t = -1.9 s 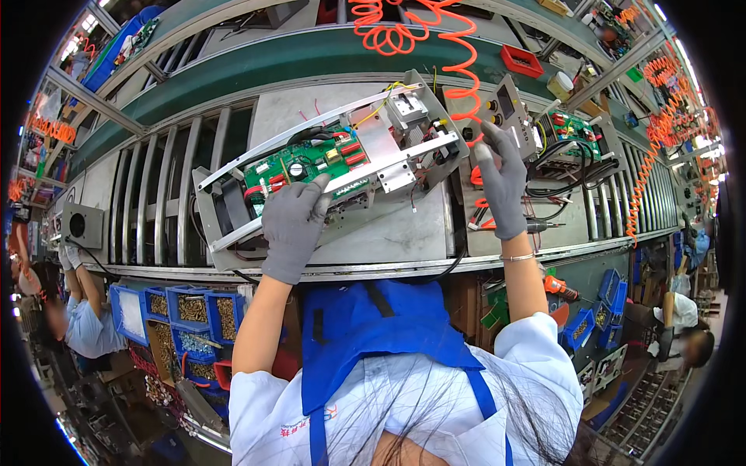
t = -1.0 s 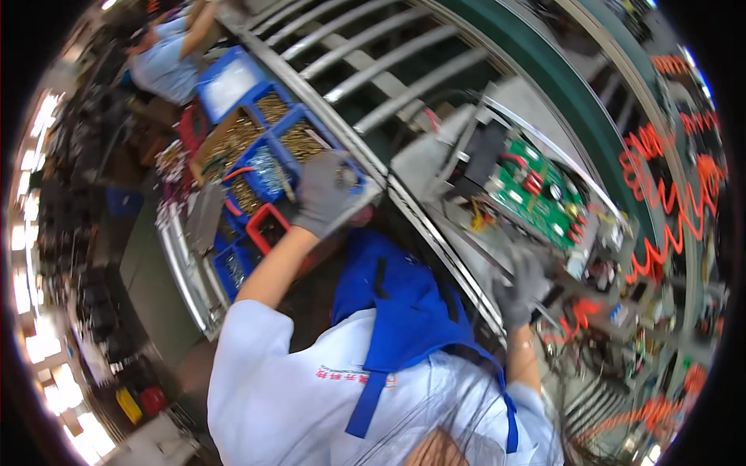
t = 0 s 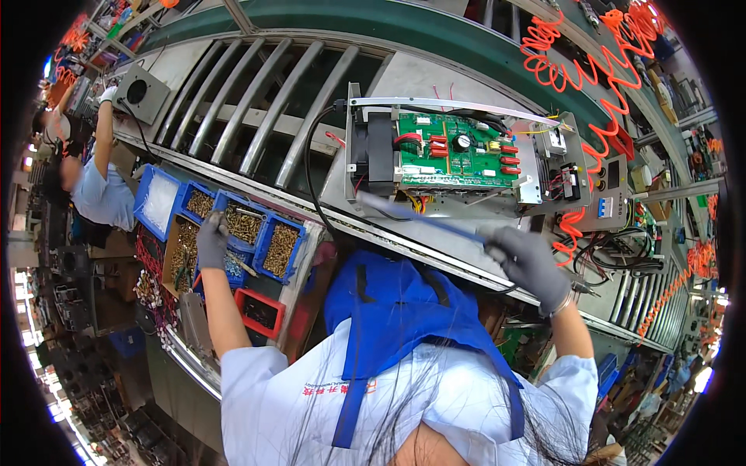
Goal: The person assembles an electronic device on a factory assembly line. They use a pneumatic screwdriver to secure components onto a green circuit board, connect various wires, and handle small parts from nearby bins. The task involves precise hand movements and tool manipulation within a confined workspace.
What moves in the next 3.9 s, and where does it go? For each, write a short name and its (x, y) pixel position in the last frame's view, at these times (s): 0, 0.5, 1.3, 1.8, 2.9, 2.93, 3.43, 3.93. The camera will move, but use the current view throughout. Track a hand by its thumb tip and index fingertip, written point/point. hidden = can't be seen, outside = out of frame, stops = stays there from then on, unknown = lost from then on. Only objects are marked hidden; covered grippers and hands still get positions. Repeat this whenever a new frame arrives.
long silver metal rail: (452, 230) (490, 172) (501, 172) (473, 170) (446, 165) (446, 165) (475, 166) (495, 169)
left hand: (215, 215)/(219, 209) (223, 207)/(228, 195) (456, 129)/(453, 139) (455, 146)/(437, 148) (414, 164)/(415, 164) (411, 155)/(414, 154) (420, 102)/(434, 100) (463, 148)/(465, 114)
right hand: (489, 252)/(481, 233) (480, 180)/(474, 162) (467, 164)/(477, 131) (473, 141)/(483, 140) (391, 174)/(412, 173) (389, 177)/(410, 176) (440, 149)/(444, 140) (469, 169)/(475, 160)

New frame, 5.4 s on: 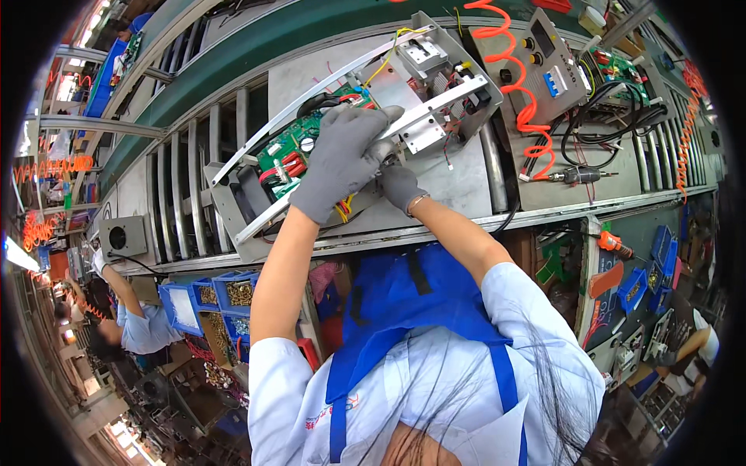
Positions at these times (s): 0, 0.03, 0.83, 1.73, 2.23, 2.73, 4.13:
long silver metal rail: (364, 141) (363, 141) (360, 145) (372, 135) (368, 131) (354, 145) (314, 178)
pneumatic screwdriver with orange coiled hose: (578, 176) (578, 176) (578, 176) (578, 176) (578, 176) (578, 176) (272, 249)
left hand: (389, 147)/(395, 112) (390, 147)/(396, 112) (392, 150)/(394, 113) (382, 151)/(395, 121) (390, 151)/(395, 114) (385, 147)/(369, 112) (311, 344)/(305, 342)
right hand: (381, 182)/(380, 179) (381, 182)/(381, 180) (383, 179)/(384, 179) (395, 150)/(399, 140) (387, 147)/(398, 115) (579, 185)/(575, 162) (293, 257)/(252, 176)

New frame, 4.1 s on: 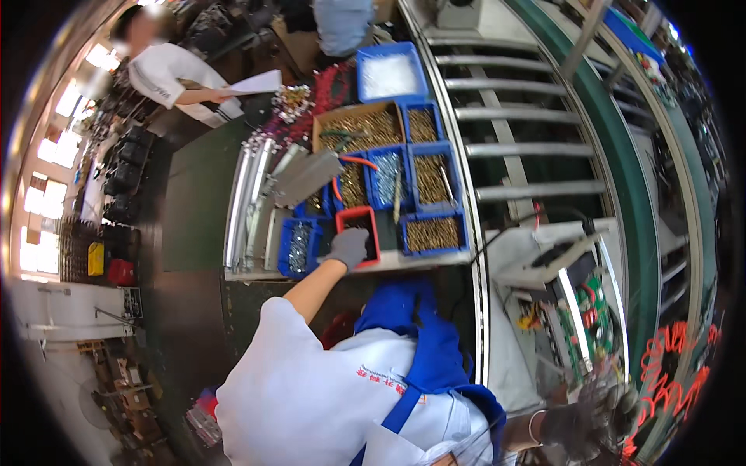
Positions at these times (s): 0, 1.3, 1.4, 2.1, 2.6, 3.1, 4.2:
pneumatic screwdriver with orange coiled hose: (606, 417) (588, 413) (593, 412) (658, 370) (674, 332) (669, 321) (669, 267)
left hand: (360, 247)/(361, 238) (511, 287)/(516, 296) (519, 292)/(522, 300) (561, 282)/(553, 300) (560, 281)/(553, 299) (561, 303)/(548, 306) (554, 301)/(559, 244)
right hand: (598, 423)/(632, 406) (567, 427)/(618, 423) (573, 429)/(634, 417) (643, 349)/(694, 307) (652, 311)/(690, 260) (643, 293)/(678, 246) (630, 239)/(654, 206)

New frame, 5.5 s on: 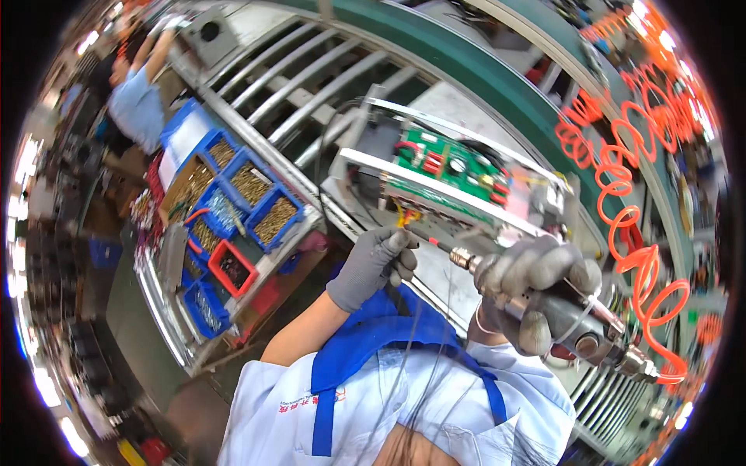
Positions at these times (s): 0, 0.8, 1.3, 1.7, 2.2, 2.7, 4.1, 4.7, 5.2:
long silver metal rail: (452, 192) (452, 192) (437, 195) (437, 198) (440, 198) (452, 192) stops
pneumatic screwdriver with orange coiled hose: (548, 312) (600, 370) (642, 326) (645, 290) (650, 238) (647, 223) (357, 248) (342, 236) (349, 252)
left hand: (401, 234)/(413, 247) (511, 258)/(509, 272) (544, 239)/(581, 196) (540, 239)/(575, 200) (542, 239)/(574, 202) (543, 241)/(577, 203) (238, 221)/(238, 219) (236, 211)/(237, 210) (207, 201)/(212, 200)
right hand: (527, 320)/(579, 261) (594, 377)/(634, 350) (643, 317)/(668, 295) (638, 268)/(664, 254) (640, 223)/(649, 203) (637, 209)/(644, 191) (372, 239)/(358, 266) (357, 228)/(345, 245) (360, 246)/(347, 258)

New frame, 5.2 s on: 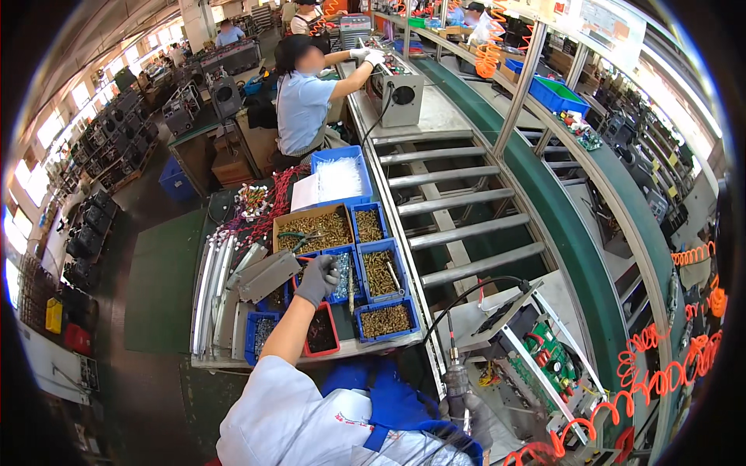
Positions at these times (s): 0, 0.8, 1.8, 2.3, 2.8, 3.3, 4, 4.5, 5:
pneumatic screwdriver with orange coiled hose: (458, 394) (508, 422) outside outside outside outside (476, 438) (470, 427) (464, 423)
left hand: (331, 256)/(335, 258) (453, 266)/(464, 263) (558, 398)/(561, 401) (557, 400)/(560, 400) (556, 401)/(562, 404) (574, 369)/(585, 371) (552, 326)/(556, 333) (517, 338)/(523, 342) (516, 340)/(522, 344)
right hand: (472, 395)/(451, 396) (491, 442)/(490, 404) outside/(508, 460) outside/(497, 453) outside/(502, 453) (497, 465)/(507, 447) (443, 441)/(468, 420) (439, 427)/(464, 411) (433, 419)/(465, 411)

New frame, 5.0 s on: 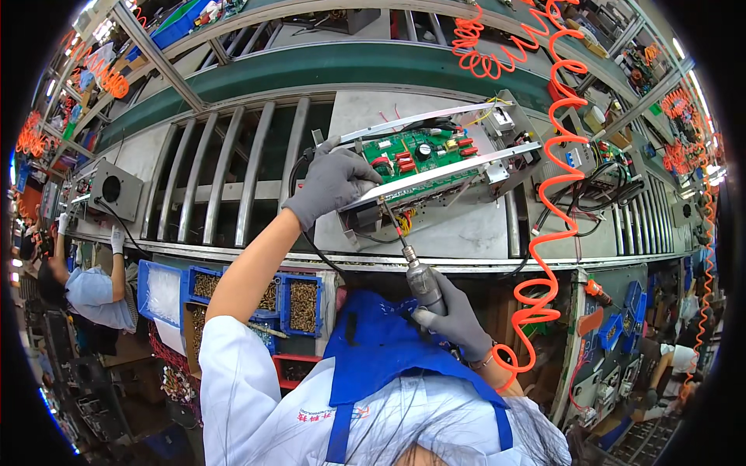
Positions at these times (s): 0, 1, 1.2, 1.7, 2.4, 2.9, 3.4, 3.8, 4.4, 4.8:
long silver metal rail: (438, 172) (442, 171) (443, 170) (440, 173) (437, 173) (463, 169) stops
pneumatic screwdriver with orange coiled hose: (430, 298) (426, 295) (427, 296) (422, 296) (420, 297) (531, 309) (575, 250) (570, 236) stops
black power cable: (340, 275) (340, 275) (340, 275) (340, 275) (340, 275) (340, 275) (376, 273) (423, 275) (377, 189) (440, 79)
left hand: (367, 188)/(375, 182) (369, 188)/(375, 183) (370, 187)/(375, 184) (362, 190)/(372, 183) (364, 192)/(374, 186) (334, 170)/(338, 156) (321, 242)/(319, 235) (424, 232)/(448, 233) (327, 113)/(356, 89) (486, 132)/(481, 115)
right hand: (416, 317)/(424, 271) (414, 319)/(424, 271) (415, 319)/(423, 272) (416, 318)/(415, 280) (410, 313)/(412, 275) (528, 287)/(521, 288) (573, 239)/(570, 244) (536, 261)/(546, 238) (459, 235)/(460, 192) (540, 164)/(527, 175)

